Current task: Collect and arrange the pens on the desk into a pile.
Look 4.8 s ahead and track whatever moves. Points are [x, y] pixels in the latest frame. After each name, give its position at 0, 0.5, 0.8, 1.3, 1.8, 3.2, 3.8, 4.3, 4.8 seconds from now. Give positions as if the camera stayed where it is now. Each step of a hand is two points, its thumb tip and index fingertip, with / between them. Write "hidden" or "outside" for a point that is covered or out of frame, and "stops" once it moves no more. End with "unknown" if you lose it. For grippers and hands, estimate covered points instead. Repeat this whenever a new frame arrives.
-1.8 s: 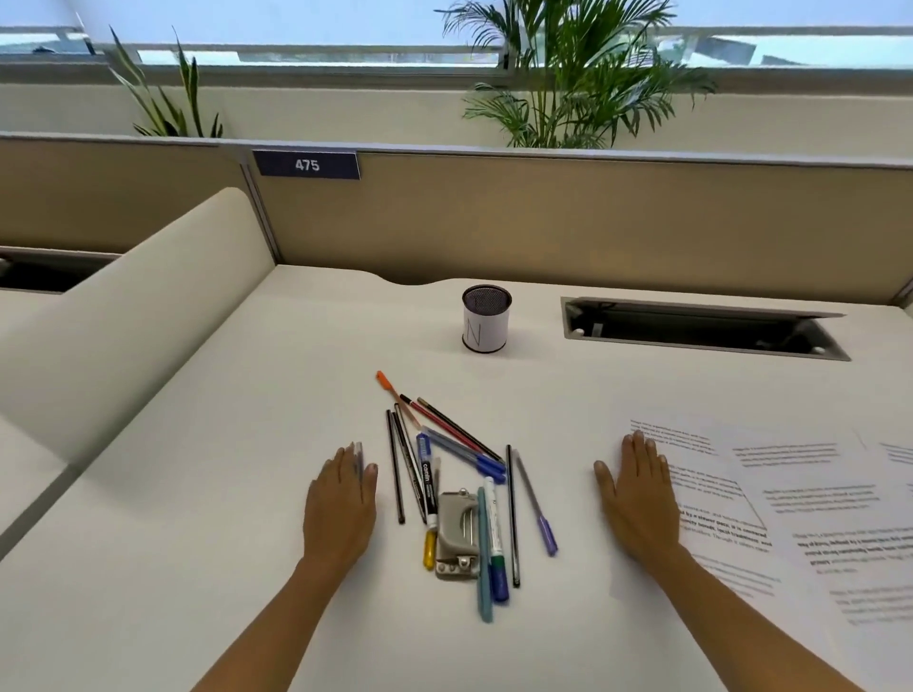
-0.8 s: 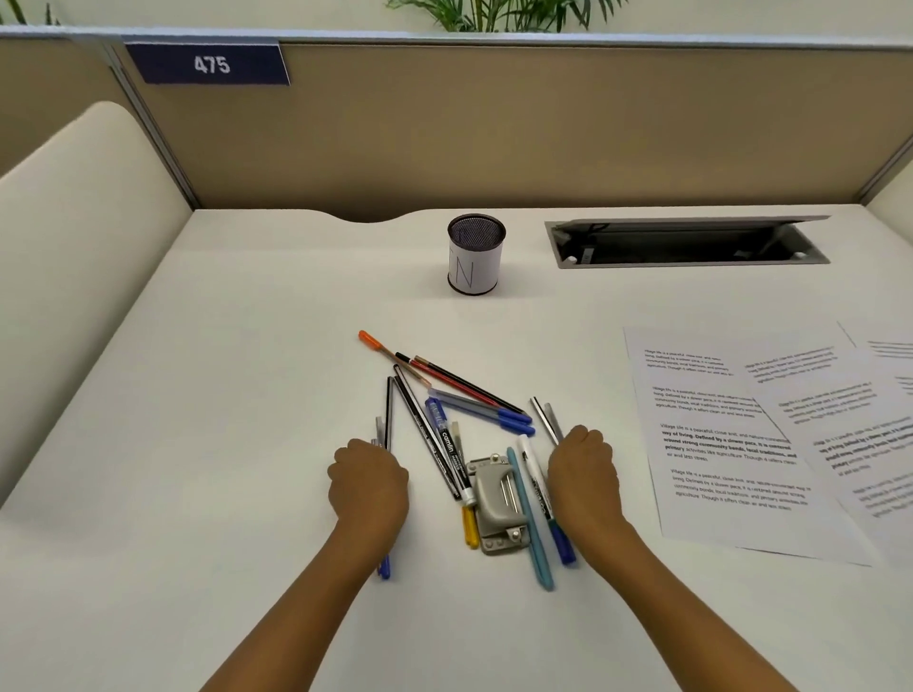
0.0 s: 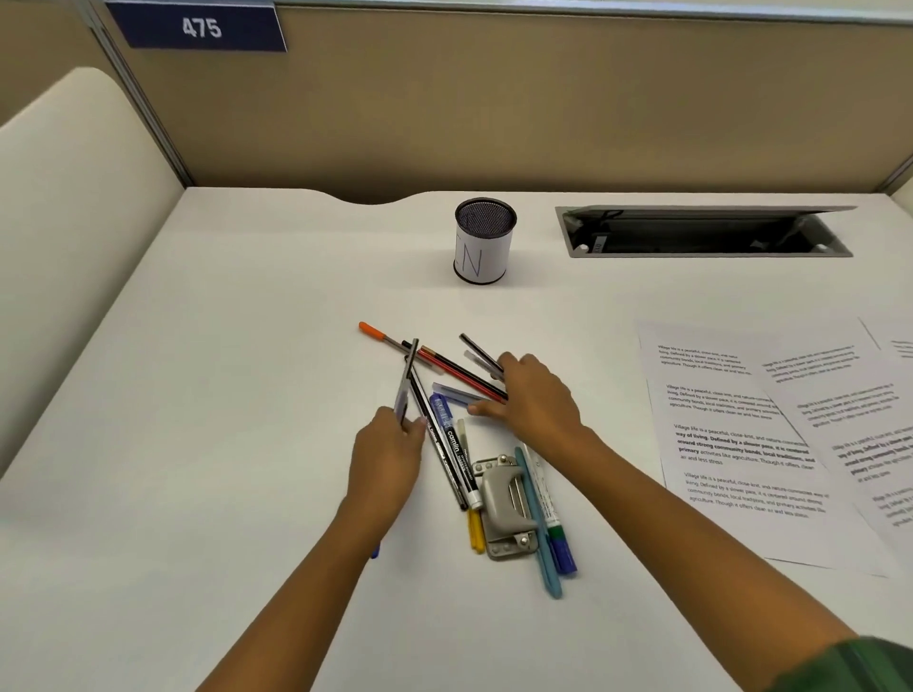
bunch of pens: [445, 407] [439, 409] [413, 413] [400, 411] [401, 400] [555, 473] [593, 480] [591, 449] [436, 433]
left hand: [420, 413]/[405, 429] [445, 426]/[406, 422] [415, 426]/[382, 422] [409, 413]/[396, 412] [427, 399]/[422, 403] [373, 364]/[376, 356] [476, 433]/[429, 442] [441, 428]/[429, 444] [439, 415]/[462, 426]
right hand: [467, 406]/[499, 376] [496, 405]/[507, 394] [508, 403]/[521, 398] [566, 346]/[556, 361] [565, 373]/[566, 376] [560, 502]/[585, 516] [578, 492]/[606, 509] [564, 444]/[566, 451] [413, 411]/[445, 418]

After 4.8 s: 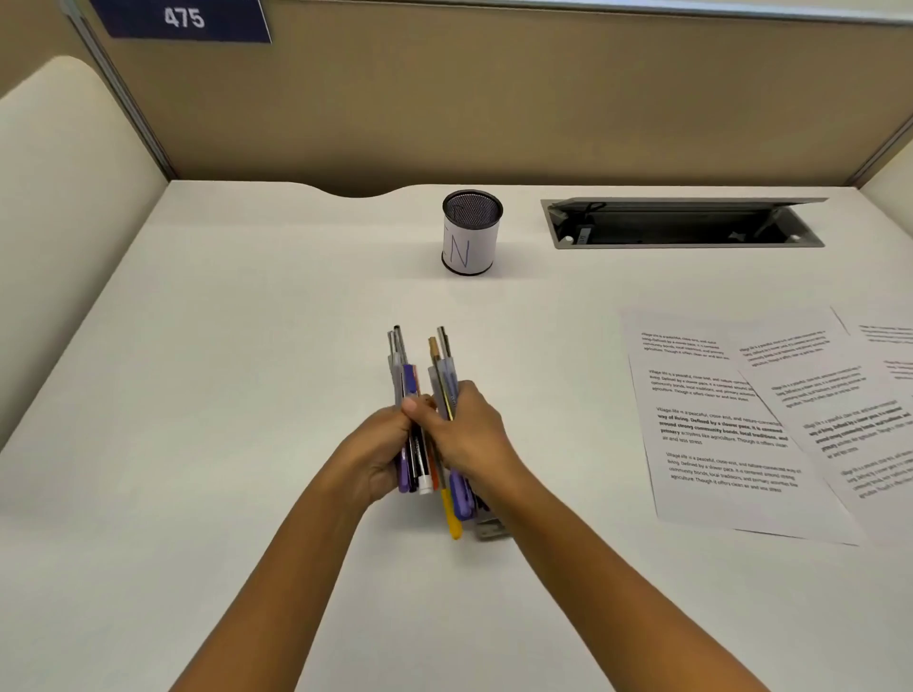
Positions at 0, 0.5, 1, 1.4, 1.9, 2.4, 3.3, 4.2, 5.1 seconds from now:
bunch of pens: [427, 421] [389, 430] [380, 399] [359, 366] [363, 394] [366, 389] [347, 422] [289, 407] [229, 481]
left hand: [429, 400]/[452, 411] [380, 393]/[415, 398] [411, 388]/[414, 379] [402, 379]/[363, 338] [413, 397]/[367, 349] [420, 393]/[393, 359] [404, 413]/[381, 393] [308, 395]/[303, 408] [286, 406]/[220, 429]
right hand: [404, 396]/[435, 404] [346, 423]/[404, 426] [368, 422]/[387, 415] [352, 378]/[349, 361] [348, 395]/[360, 378] [343, 398]/[355, 377] [335, 429]/[333, 413] [286, 530]/[309, 452] [379, 454]/[369, 443]

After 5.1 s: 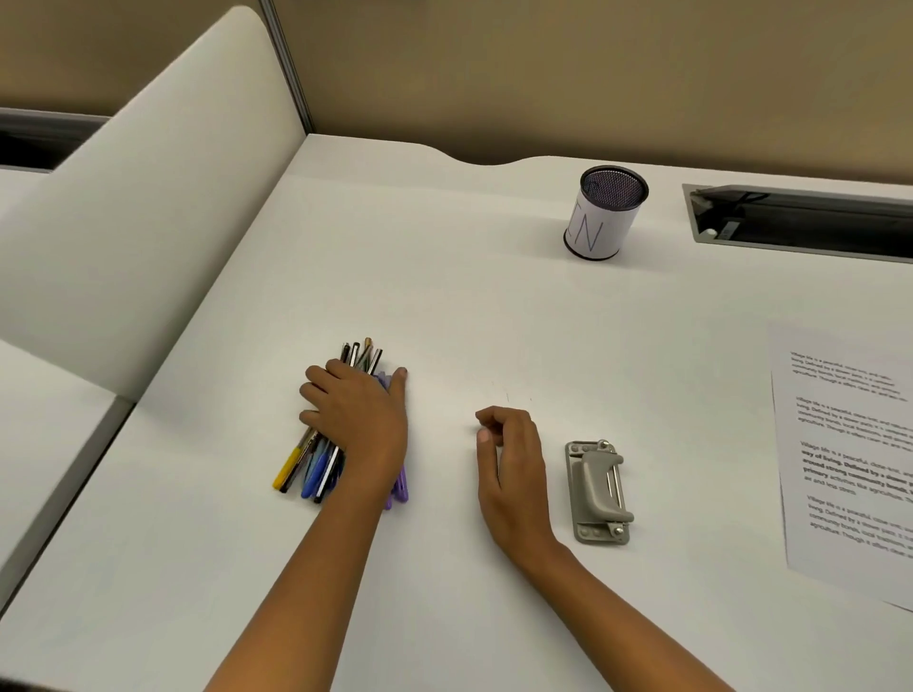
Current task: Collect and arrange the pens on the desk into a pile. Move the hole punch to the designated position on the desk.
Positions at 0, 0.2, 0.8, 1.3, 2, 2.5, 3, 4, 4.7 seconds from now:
bunch of pens: [342, 428] [345, 432] [363, 413] stops
grey hole punch: [598, 491] [598, 491] [598, 491] [598, 491] [598, 491] [598, 491] [613, 479] [824, 258] [819, 251]
left hand: [399, 367]/[338, 378] [409, 369]/[321, 371] [406, 392]/[333, 360] [418, 415]/[326, 382] [412, 417]/[324, 381] [515, 459]/[477, 392] [550, 466]/[520, 407] [722, 412]/[702, 364] [734, 411]/[706, 362]
right hand: [487, 432]/[478, 419] [488, 432]/[478, 420] [490, 432]/[479, 421] [490, 432]/[479, 421] [492, 429]/[487, 409] [593, 551]/[593, 410] [605, 524]/[613, 424] [794, 245]/[860, 261] [799, 238]/[878, 244]

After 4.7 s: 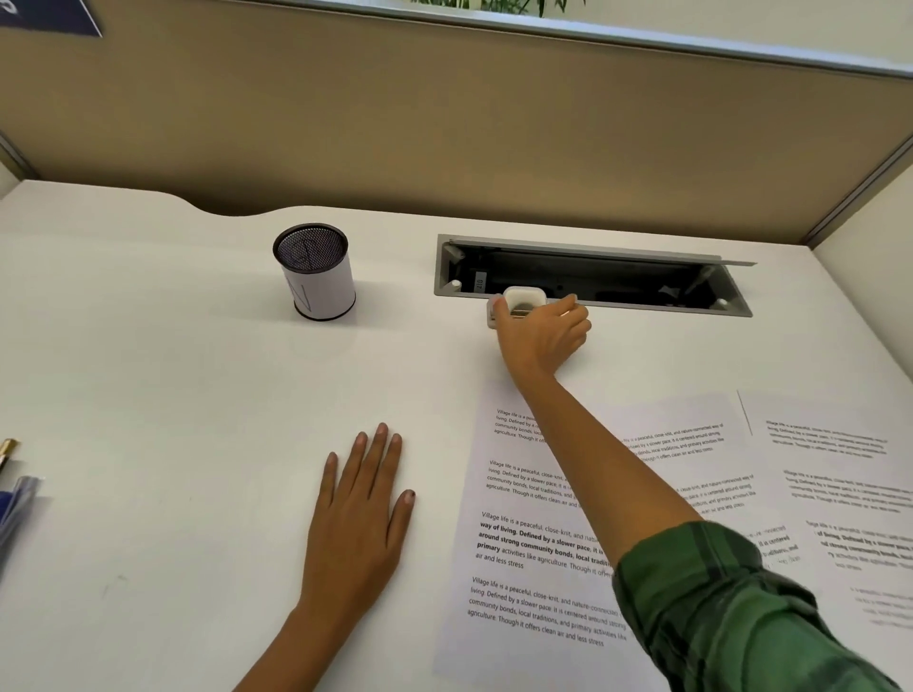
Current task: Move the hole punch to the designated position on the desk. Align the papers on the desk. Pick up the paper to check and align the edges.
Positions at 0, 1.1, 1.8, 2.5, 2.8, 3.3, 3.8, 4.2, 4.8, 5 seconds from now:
printed paper sheet: [849, 507] [849, 507] [849, 507] [705, 526] [664, 515] [546, 529] [538, 542] [524, 546] [534, 475] [520, 399]
printed paper sheet: [699, 471] [740, 655] outside outside outside hidden hidden hidden hidden hidden
left hand: [403, 491]/[391, 435] [473, 595]/[463, 525] [469, 604]/[458, 525] [478, 601]/[462, 528] [477, 602]/[461, 530] [472, 596]/[466, 534] [485, 598]/[458, 535] [461, 585]/[450, 534] [445, 537]/[410, 484] [452, 502]/[436, 445]
right hand: [502, 294]/[575, 297] [648, 592]/[693, 562] [771, 595]/[788, 564] [736, 639]/[744, 608] [787, 598]/[831, 590] [611, 584]/[672, 547] [595, 574]/[684, 569] [595, 582]/[646, 576] [666, 544]/[663, 525] [738, 519]/[735, 489]

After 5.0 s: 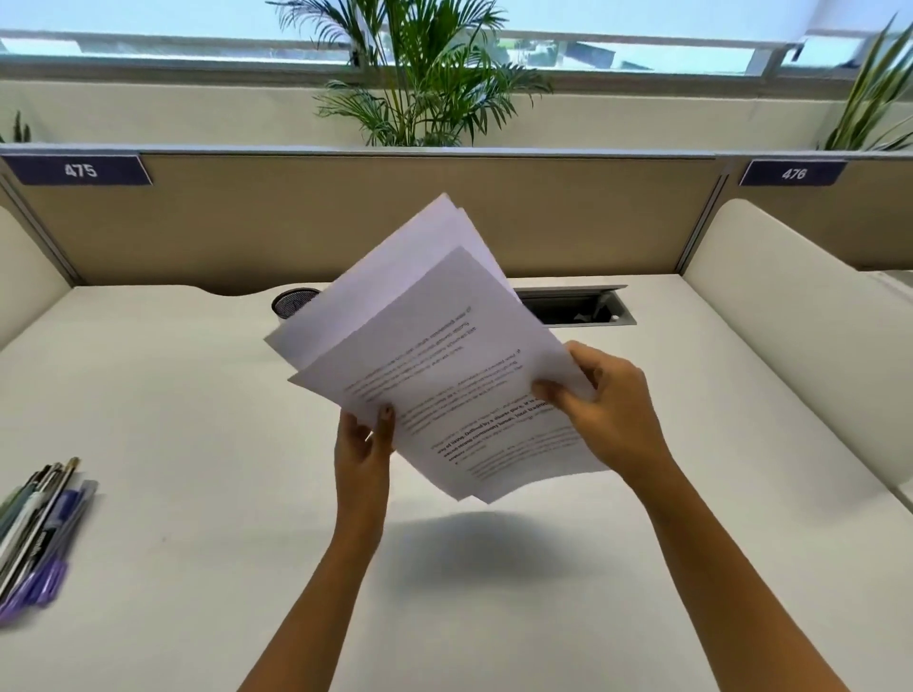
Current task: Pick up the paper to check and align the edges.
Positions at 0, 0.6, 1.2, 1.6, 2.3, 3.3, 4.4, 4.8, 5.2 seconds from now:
printed paper sheet: [449, 378] [471, 398] [466, 393] [465, 397] [446, 404] [431, 492] [449, 441] [452, 440] [420, 401]
left hand: [391, 408]/[381, 384] [389, 385]/[381, 376] [370, 382]/[380, 393] [380, 398]/[382, 394] [363, 412]/[366, 421] [319, 444]/[356, 459] [350, 462]/[349, 459] [347, 467]/[350, 492] [345, 448]/[350, 455]
right hand: [534, 377]/[535, 365] [534, 403]/[543, 383] [543, 400]/[543, 391] [541, 406]/[543, 388] [526, 442]/[529, 430] [535, 453]/[524, 435] [557, 459]/[557, 443] [554, 473]/[565, 454] [512, 480]/[498, 473]

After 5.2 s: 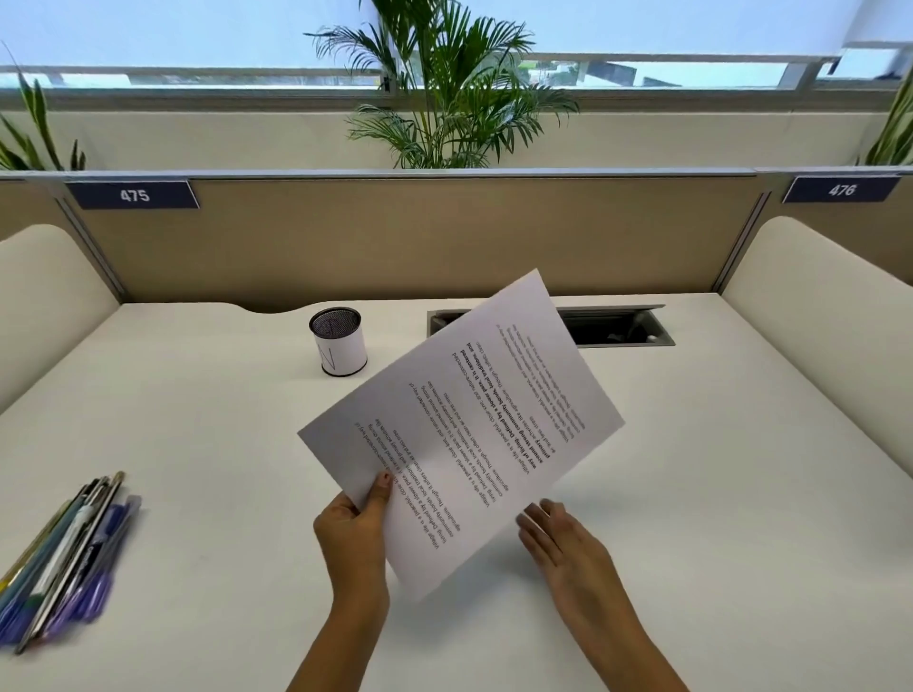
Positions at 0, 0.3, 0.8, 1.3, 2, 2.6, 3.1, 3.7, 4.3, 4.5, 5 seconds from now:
printed paper sheet: [464, 428] [481, 418] [516, 425] [509, 442] [509, 451] [488, 451] [504, 470] [505, 473] [461, 464] [477, 447] [532, 446]
left hand: [385, 474]/[391, 481] [408, 485]/[409, 477] [408, 439]/[418, 426] [425, 458]/[427, 451] [417, 481]/[421, 479] [377, 424]/[316, 381] [410, 473]/[401, 464] [405, 479]/[400, 460] [383, 464]/[387, 467] [391, 468]/[394, 470] [455, 486]/[455, 480]
right hand: [555, 511]/[539, 502] [545, 476]/[537, 452] [586, 461]/[574, 445] [588, 467]/[580, 470] [584, 484]/[575, 492] [576, 424]/[569, 419] [533, 452]/[533, 432] [537, 451]/[532, 430] [596, 445]/[625, 393] [578, 489]/[616, 451] [568, 492]/[581, 462]

